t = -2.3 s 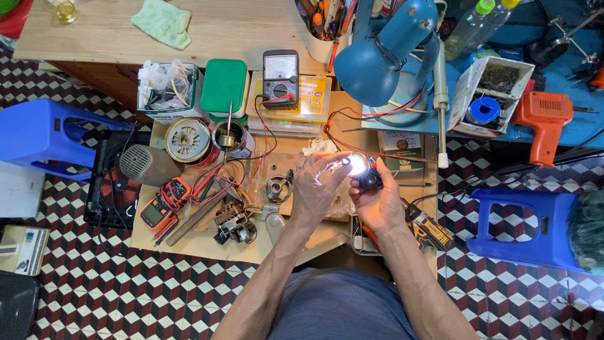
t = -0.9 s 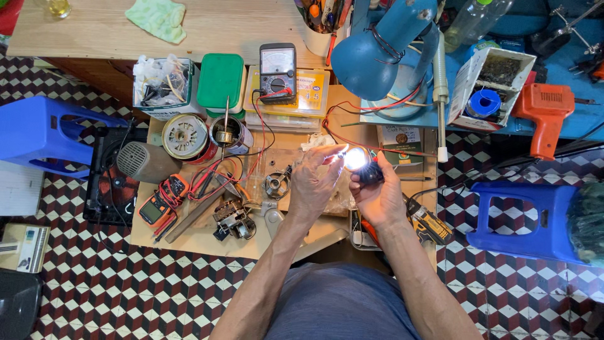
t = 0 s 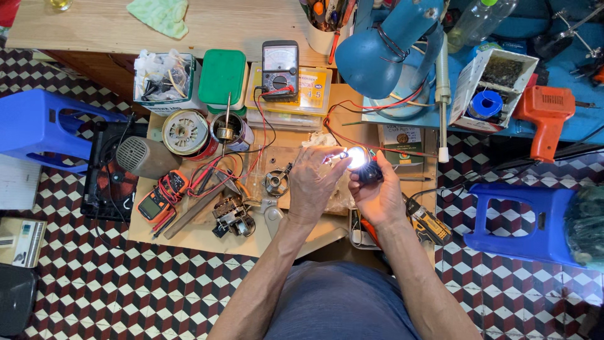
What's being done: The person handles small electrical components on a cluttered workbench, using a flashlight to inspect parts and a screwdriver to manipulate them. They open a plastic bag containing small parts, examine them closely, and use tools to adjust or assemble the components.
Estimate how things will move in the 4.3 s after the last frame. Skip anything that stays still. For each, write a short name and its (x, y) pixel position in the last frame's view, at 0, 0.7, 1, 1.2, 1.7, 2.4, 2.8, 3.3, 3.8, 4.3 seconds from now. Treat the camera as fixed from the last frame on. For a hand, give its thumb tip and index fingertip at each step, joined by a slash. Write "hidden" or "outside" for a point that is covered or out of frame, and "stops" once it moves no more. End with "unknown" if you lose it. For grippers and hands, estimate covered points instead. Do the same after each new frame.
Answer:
black headlamp flashlight: (365, 165) (330, 143) (312, 78) (312, 77) (311, 82) stops
crumpled white tissue: (319, 141) (319, 141) (319, 141) (319, 141) (319, 141) (337, 123) (351, 156) (362, 186) (355, 176) (352, 190)
small metal component: (333, 157) (263, 174) (243, 183) (240, 180) (259, 165) hidden hidden hidden hidden hidden
left hand: (348, 162)/(339, 151) (264, 180)/(263, 179) (238, 179)/(238, 177) (234, 174)/(236, 175) (254, 162)/(257, 164) (283, 150)/(297, 157) (333, 146)/(334, 160) (348, 179)/(348, 188) (326, 178)/(330, 186) (349, 167)/(351, 170)
right hand: (382, 153)/(366, 157) (330, 138)/(339, 127) (300, 83)/(317, 59) (303, 83)/(316, 59) (317, 97)/(328, 81) (340, 142)/(339, 138) (373, 185)/(371, 181) (369, 172)/(372, 160) (388, 170)/(379, 165) (360, 178)/(356, 178)

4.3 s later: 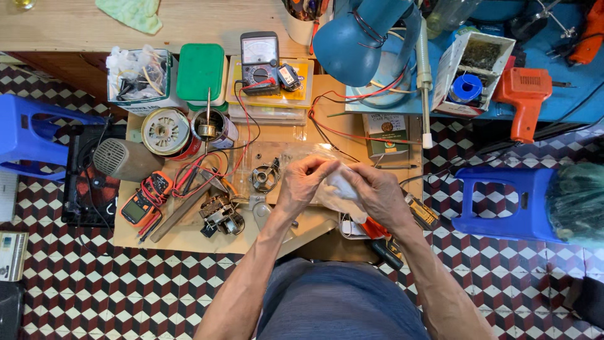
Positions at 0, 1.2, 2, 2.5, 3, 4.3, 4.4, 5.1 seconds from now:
crumpled white tissue: (340, 184) (283, 121) stops
twisted white tissue strip: hidden (236, 146) (289, 161) (293, 155) (288, 165) (299, 176) stops
orange soldering gun: (374, 228) (374, 228) (374, 228) (374, 228) (383, 207) (426, 218) (421, 216) (418, 204)
left hand: (336, 163)/(338, 165) (214, 146)/(225, 151) (264, 151)/(272, 157) (276, 156)/(277, 158) (271, 165)/(275, 169) (281, 174)/(286, 179) stops
right hand: (347, 173)/(343, 172) (276, 137)/(283, 131) (312, 178)/(316, 168) (372, 220)/(374, 225) (393, 206)/(394, 203) (448, 219)/(441, 219) (442, 215)/(435, 216) (430, 197)/(425, 201)

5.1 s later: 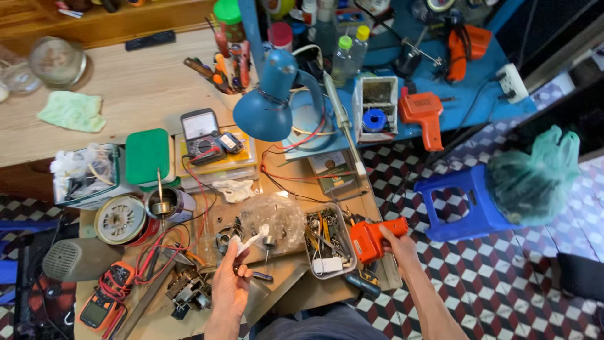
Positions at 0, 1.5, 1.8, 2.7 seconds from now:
twisted white tissue strip: (249, 241) (167, 291) (196, 278) (229, 274)
orange soldering gun: (374, 238) (355, 241) stops
yellow-handled scissors: (326, 233) (326, 233) (326, 233) (349, 243)
left hand: (231, 245)/(238, 245) (135, 308)/(147, 301) (170, 291)/(179, 288) (207, 282)/(215, 278)
right hand: (383, 228)/(382, 232) (325, 257)/(331, 250) (313, 255)/(332, 243) (345, 242)/(345, 236)

